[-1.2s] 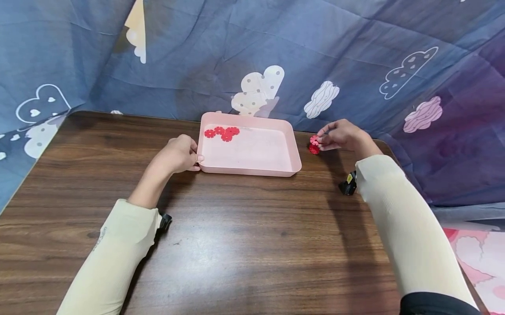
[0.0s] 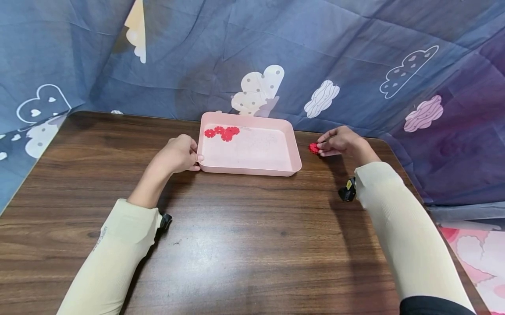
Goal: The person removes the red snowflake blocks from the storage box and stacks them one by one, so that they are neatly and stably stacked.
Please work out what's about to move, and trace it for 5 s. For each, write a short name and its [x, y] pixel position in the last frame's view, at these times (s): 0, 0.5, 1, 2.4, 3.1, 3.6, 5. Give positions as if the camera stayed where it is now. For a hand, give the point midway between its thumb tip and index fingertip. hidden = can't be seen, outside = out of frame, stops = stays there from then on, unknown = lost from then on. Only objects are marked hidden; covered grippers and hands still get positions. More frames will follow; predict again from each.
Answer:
red snowflake block: [234, 131] [234, 131] [234, 131] [234, 131] hidden hidden [248, 129]
right hand: [327, 146] [319, 137] [305, 130] [242, 128] [231, 136] [234, 138] [259, 128]

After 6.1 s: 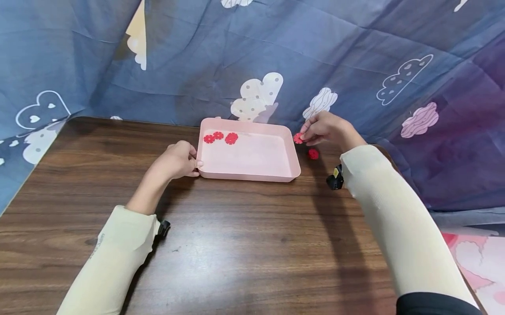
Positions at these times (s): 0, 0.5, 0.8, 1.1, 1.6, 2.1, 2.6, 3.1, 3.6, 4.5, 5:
red snowflake block: [298, 138] [314, 148] [314, 150] stops
right hand: [309, 137] [327, 147] [328, 150] [328, 152] [327, 153] [327, 152] [322, 145] [301, 132] [269, 129] [238, 140] [239, 143]

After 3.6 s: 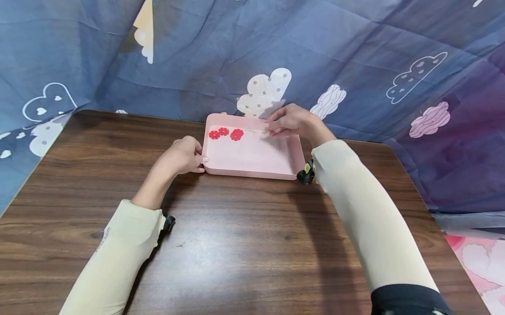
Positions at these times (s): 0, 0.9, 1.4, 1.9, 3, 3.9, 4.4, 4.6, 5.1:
red snowflake block: [236, 136] [234, 138] [235, 138] [238, 140] [247, 140] [289, 130] [317, 136] [321, 141] [321, 147]
right hand: [275, 126] [244, 136] [244, 140] [248, 140] [256, 136] [298, 129] [326, 135] [330, 139] [332, 145]

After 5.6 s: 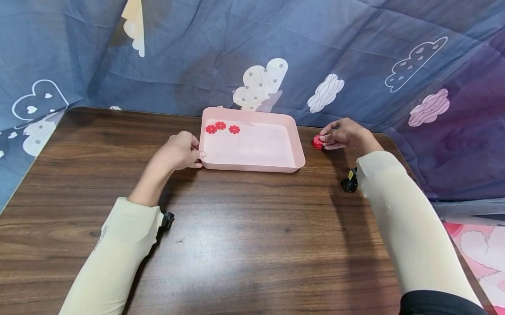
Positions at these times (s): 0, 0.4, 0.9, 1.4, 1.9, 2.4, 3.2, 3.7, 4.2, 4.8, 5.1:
red snowflake block: [234, 129] [234, 129] [234, 129] [234, 129] [234, 129] [234, 129] [230, 131] [233, 133] [233, 133] [240, 128] [248, 128]
right hand: [330, 139] [332, 141] [332, 139] [317, 128] [289, 123] [268, 123] [240, 132] [242, 133] [243, 132] [250, 127] [258, 125]

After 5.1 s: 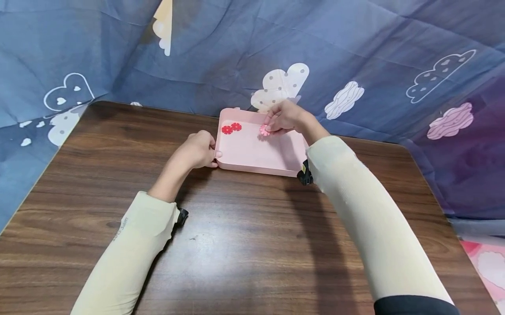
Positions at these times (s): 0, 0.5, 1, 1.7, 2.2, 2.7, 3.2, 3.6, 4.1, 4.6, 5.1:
red snowflake block: [265, 130] [285, 131] [316, 133] [335, 147] stops
right hand: [275, 128] [295, 128] [324, 131] [348, 146] [348, 146] [338, 139] [314, 131] [296, 128] [264, 126] [243, 126] [247, 134]

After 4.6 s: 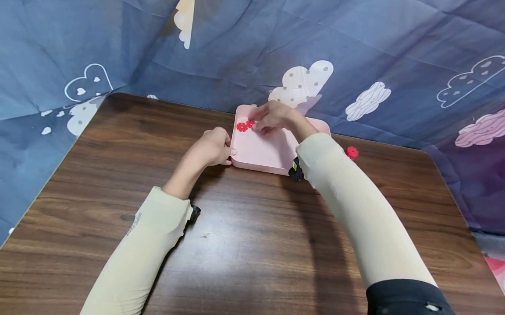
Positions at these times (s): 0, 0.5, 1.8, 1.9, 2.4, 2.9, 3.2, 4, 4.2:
red snowflake block: [251, 124] [257, 133] [275, 130] [278, 130] [297, 128] [331, 132] [353, 144] [353, 150] [354, 150]
right hand: [259, 124] [263, 133] [283, 127] [285, 127] [305, 126] [339, 131] [362, 140] [366, 147] [366, 149]

